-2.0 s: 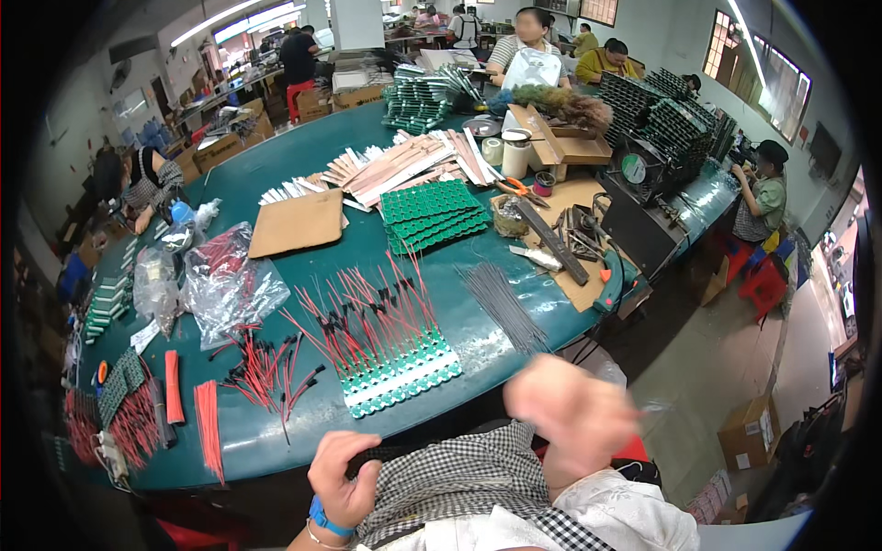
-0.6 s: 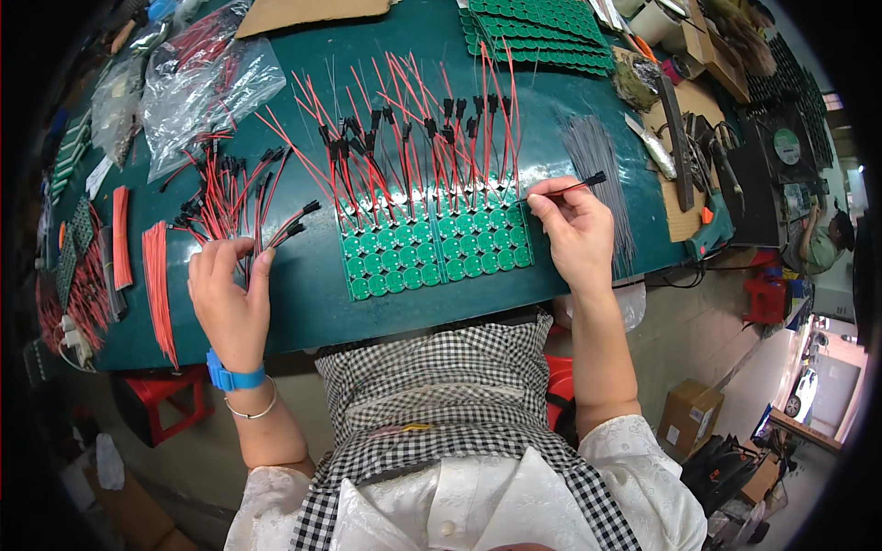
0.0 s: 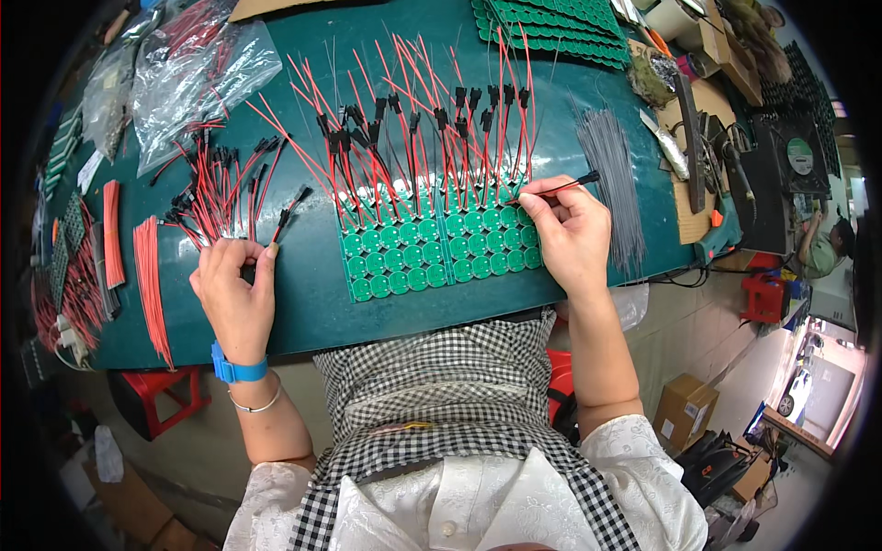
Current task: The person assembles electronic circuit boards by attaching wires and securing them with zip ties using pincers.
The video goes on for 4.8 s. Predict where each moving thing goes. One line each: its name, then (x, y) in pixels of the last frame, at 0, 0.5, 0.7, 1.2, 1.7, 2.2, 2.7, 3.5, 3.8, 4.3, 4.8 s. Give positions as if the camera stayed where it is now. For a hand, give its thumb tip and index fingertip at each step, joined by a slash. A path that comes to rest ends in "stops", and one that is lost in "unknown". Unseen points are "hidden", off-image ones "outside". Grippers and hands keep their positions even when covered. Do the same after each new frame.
red and black lead with black plug: (562, 186) (558, 189) (558, 189) (515, 148) (525, 150) stops
red and black lead with black plug: hidden (234, 235) (264, 246) (359, 269) (452, 302) (541, 332) (574, 177) (565, 168) (570, 170) (542, 160) (520, 149)
left hand: (268, 247)/(256, 257) (237, 250)/(243, 256) (266, 262)/(272, 263) (356, 285)/(355, 285) (459, 314)/(463, 295) (481, 373)/(490, 372) (371, 280)/(367, 279) unknown
right hand: (526, 196)/(528, 191) (523, 196)/(526, 193) (522, 194)/(528, 192) (495, 194)/(516, 196) (483, 291)/(477, 279) (506, 357)/(510, 347) (537, 195)/(540, 193) (535, 191)/(539, 190) (536, 195)/(541, 194) (520, 187)/(535, 184) (606, 189)/(620, 178)

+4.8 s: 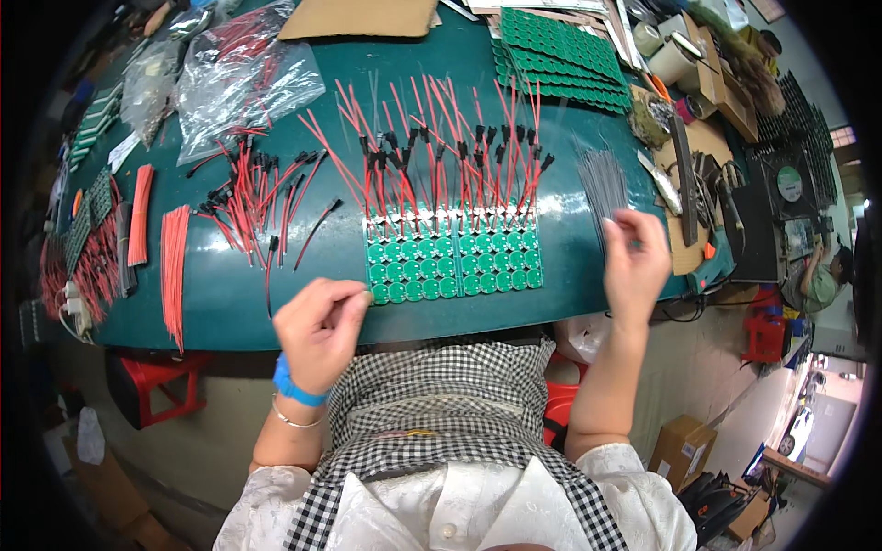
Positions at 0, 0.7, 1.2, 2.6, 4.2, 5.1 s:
small bunch of red wires: hidden hidden hidden (166, 254) (286, 241) (328, 218)
small bunch of dark gray wires: hidden hidden hidden (644, 197) (612, 245) (552, 218)
left hand: (359, 290)/(357, 288) (188, 267)/(176, 279) (165, 270)/(160, 275) (160, 276)/(153, 277) (336, 271)/(339, 269) (373, 265)/(375, 260)
right hand: (610, 223)/(622, 213) (651, 244)/(660, 231) (655, 248)/(659, 238) (639, 237)/(641, 234) (576, 248)/(582, 246) (482, 272)/(484, 263)

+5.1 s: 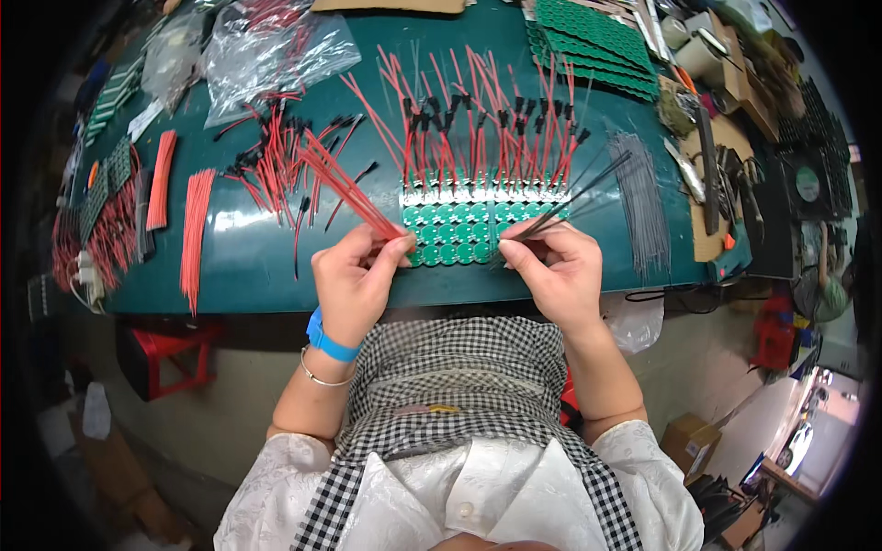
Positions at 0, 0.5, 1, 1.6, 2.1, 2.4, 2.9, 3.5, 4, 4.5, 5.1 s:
small bunch of red wires: (353, 190) (360, 167) (360, 180) (380, 196) (377, 158) (358, 166) (347, 183) (371, 176) (382, 187) (404, 162) (398, 175)
small bunch of dark gray wires: (575, 194) (489, 151) (483, 159) (444, 156) (442, 157) (451, 151) (463, 158) (492, 159) (491, 154) (510, 191) (511, 178)
left hand: (397, 237)/(399, 233) (411, 218)/(404, 216) (411, 221)/(401, 223) (413, 226)/(407, 217) (411, 225)/(406, 203) (405, 222)/(399, 202) (404, 223)/(404, 217) (425, 223)/(420, 216) (426, 224)/(422, 214) (431, 223)/(424, 210) (438, 220)/(437, 210)
right hand: (506, 245)/(507, 236) (445, 210)/(448, 206) (441, 211)/(442, 206) (429, 215)/(439, 209) (431, 215)/(440, 211) (431, 212)/(446, 211) (447, 211)/(458, 204) (455, 212)/(466, 212) (452, 213)/(460, 209) (477, 217)/(482, 210) (468, 216)/(478, 214)

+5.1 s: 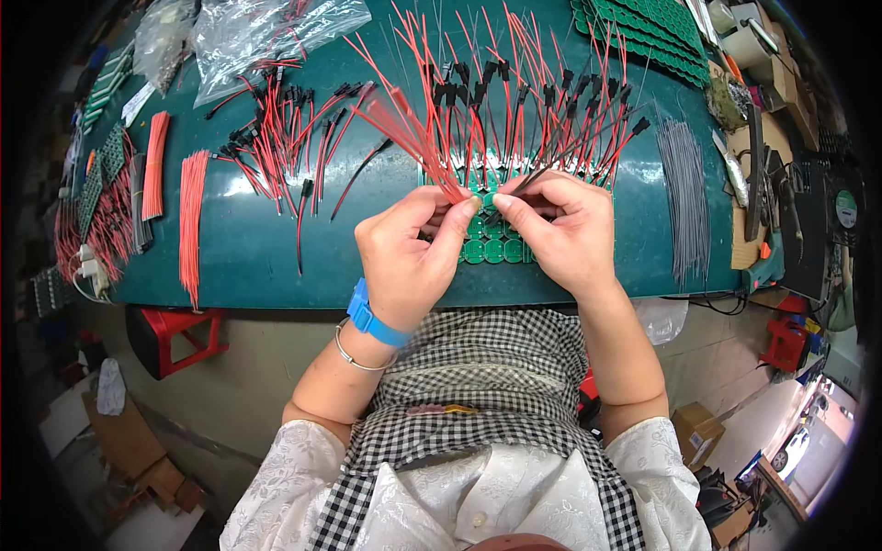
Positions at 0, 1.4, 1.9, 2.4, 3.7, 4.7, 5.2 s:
small bunch of red wires: (420, 147) (437, 124) (439, 129) (449, 149) (471, 118) (461, 147) (442, 152)
small bunch of dark gray wires: (554, 158) (593, 155) (591, 155) (570, 169) (604, 156) (645, 181) (629, 184)
left hand: (467, 203)/(466, 190) (470, 204)/(465, 174) (487, 202)/(486, 188) (490, 203)/(487, 190) (489, 203)/(486, 176) (513, 202)/(506, 198) (506, 202)/(504, 190)
right hand: (502, 199)/(513, 197) (525, 197)/(530, 193) (525, 195)/(530, 192) (540, 201)/(544, 183) (540, 197)/(545, 191) (575, 207)/(577, 197) (578, 204)/(578, 198)

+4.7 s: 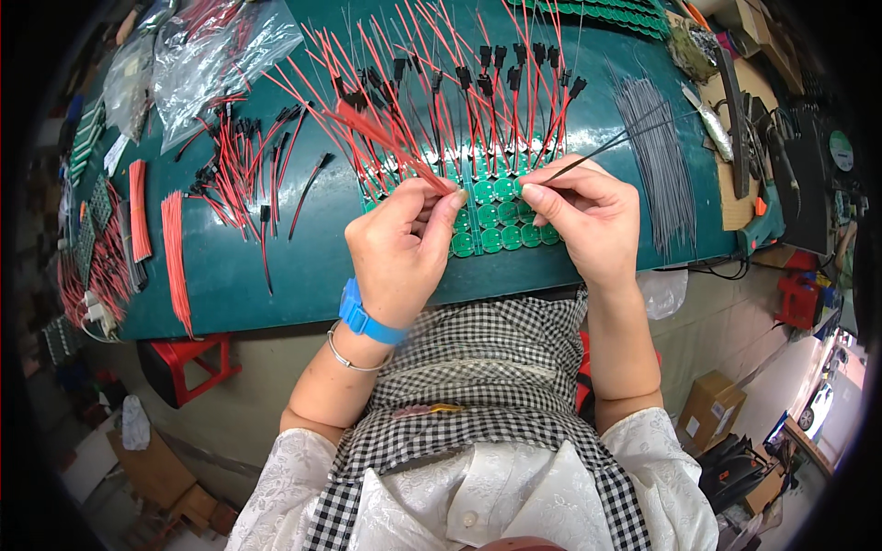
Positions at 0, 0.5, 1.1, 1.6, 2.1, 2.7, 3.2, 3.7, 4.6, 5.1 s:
small bunch of red wires: (397, 149) (379, 158) (378, 166) (369, 172) (373, 180) (396, 162) (391, 188) (420, 145) (415, 157) (419, 153)
small bunch of dark gray wires: (599, 149) (584, 155) (607, 138) (604, 141) (605, 140) (604, 141) (582, 137) (583, 136) (619, 138) (598, 112)
left hand: (459, 195)/(453, 191) (452, 196)/(449, 184) (452, 197)/(448, 187) (446, 198)/(442, 188) (451, 200)/(447, 191) (451, 196)/(447, 178) (457, 200)/(452, 182) (477, 195)/(472, 188) stops
right hand: (526, 189)/(526, 178) (529, 186)/(528, 179) (524, 183)/(524, 179) (523, 184)/(521, 179) (522, 183)/(520, 178) (520, 184)/(519, 177) (515, 179)/(516, 170) (513, 179)/(516, 170) (563, 172)/(566, 171) (537, 170)/(543, 170)

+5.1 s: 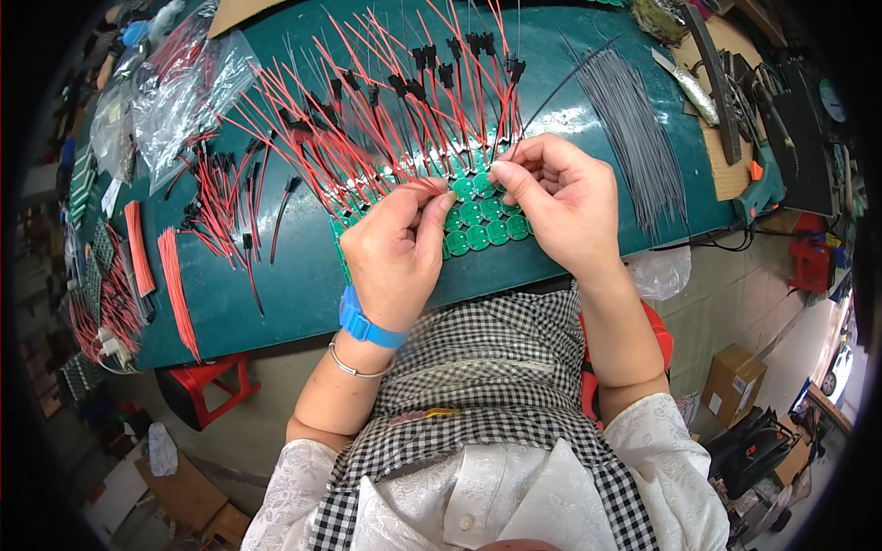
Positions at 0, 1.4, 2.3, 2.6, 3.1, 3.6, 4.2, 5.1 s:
small bunch of red wires: (379, 165) (390, 163) (419, 141) (402, 153) (420, 145) (408, 176) (429, 172) (432, 220)
few thin dark gray wires: hidden hidden (710, 153) (652, 153) (592, 117) (590, 129) (583, 132) (501, 135)
left hand: (446, 197)/(440, 189) (465, 191)/(459, 185) (463, 187)/(458, 166) (455, 193)/(446, 162) (479, 182)/(477, 174) (480, 186)/(475, 173) (481, 184)/(480, 174) (498, 190)/(498, 168)
right hand: (498, 165)/(505, 164) (645, 168)/(658, 151) (697, 151)/(699, 144) (619, 148)/(616, 139) (521, 165)/(521, 160) (510, 169)/(512, 160) (512, 169)/(512, 160) (509, 155)/(500, 116)

